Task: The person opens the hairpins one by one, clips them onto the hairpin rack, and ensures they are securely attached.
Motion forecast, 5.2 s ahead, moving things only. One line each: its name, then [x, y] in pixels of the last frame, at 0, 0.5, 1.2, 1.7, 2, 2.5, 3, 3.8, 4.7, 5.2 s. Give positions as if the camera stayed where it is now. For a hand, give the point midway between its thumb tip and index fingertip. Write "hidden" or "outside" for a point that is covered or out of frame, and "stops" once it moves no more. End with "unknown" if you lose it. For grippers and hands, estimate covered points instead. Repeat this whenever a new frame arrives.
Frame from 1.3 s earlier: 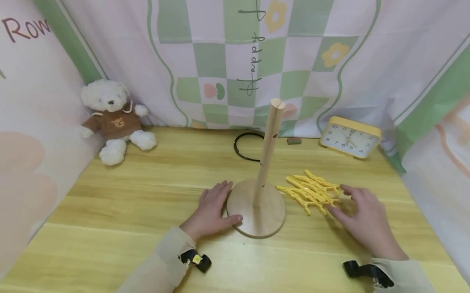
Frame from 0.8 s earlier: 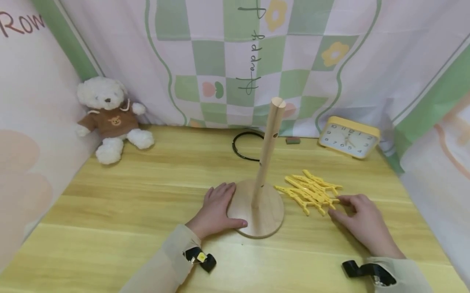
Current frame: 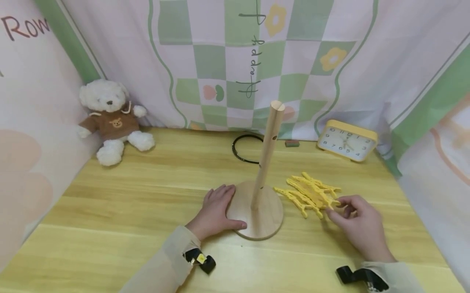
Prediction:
wooden hairpin rack: [258, 186] [258, 186] [258, 186] [258, 186] [258, 186] [258, 186] [258, 186] [258, 184] [253, 175] [250, 171]
yellow hair clip: [314, 194] [298, 202] [281, 213] [274, 214] [273, 213] [266, 209] [265, 209] [258, 207] [251, 198] [251, 198]
right hand: [340, 207] [321, 218] [305, 231] [297, 227] [296, 225] [290, 221] [288, 220] [281, 213] [300, 194] [332, 191]

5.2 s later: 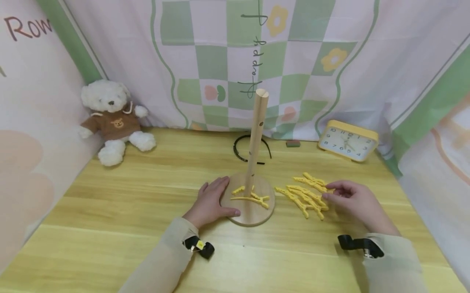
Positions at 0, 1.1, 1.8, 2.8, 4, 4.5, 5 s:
yellow hair clip: [308, 194] [309, 187] [299, 192] [296, 190] [282, 193] [271, 196] [266, 196]
right hand: [333, 191] [329, 196] [322, 195] [320, 193] [306, 201] [297, 207] [292, 206]

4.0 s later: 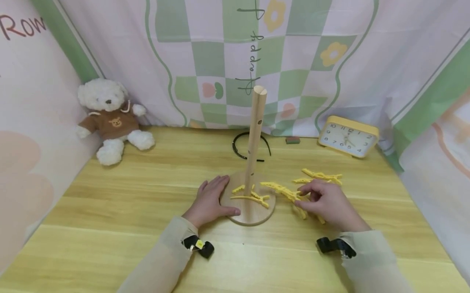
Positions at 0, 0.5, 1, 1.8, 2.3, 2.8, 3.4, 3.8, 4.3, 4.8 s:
yellow hair clip: [281, 190] [271, 193] [265, 193] [262, 195] [258, 195] stops
right hand: [306, 198] [296, 204] [292, 203] [288, 205] [283, 204] [282, 202] [278, 202] [278, 203] [300, 189] [334, 177]

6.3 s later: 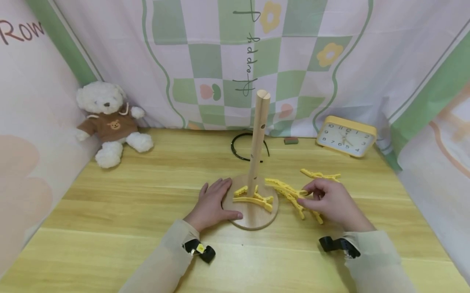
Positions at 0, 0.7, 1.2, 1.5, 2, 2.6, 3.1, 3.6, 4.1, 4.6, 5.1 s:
yellow hair clip: [285, 188] [271, 194] [262, 195] [259, 194] [256, 194] stops
right hand: [310, 197] [295, 204] [287, 205] [284, 204] [279, 201] [277, 199] [301, 185] [332, 176] [341, 185] [339, 180] [335, 183]

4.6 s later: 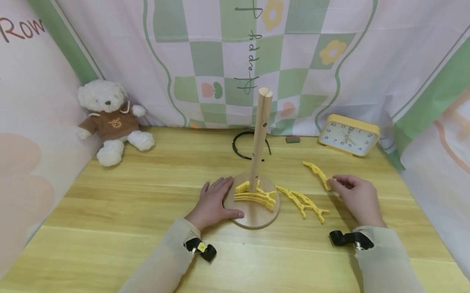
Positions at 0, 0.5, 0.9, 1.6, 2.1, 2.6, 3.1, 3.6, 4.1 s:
yellow hair clip: [318, 173] [318, 174] [305, 175] [283, 182] [271, 187] [266, 188] [260, 189] stops
right hand: [341, 179] [337, 182] [327, 183] [309, 192] [298, 196] [292, 196] [287, 195] [281, 194] [290, 194]

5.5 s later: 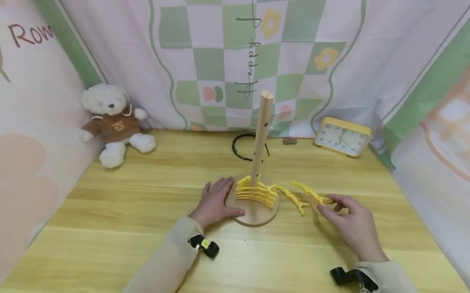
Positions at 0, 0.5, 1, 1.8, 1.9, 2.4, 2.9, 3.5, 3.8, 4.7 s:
yellow hair clip: [311, 193] [295, 190] [279, 187] [271, 185] [271, 185] [265, 183] [262, 183] [257, 182] stops
right hand: [331, 202] [318, 202] [303, 199] [296, 194] [296, 193] [292, 191] [290, 190] [282, 186] [285, 184] [312, 200]

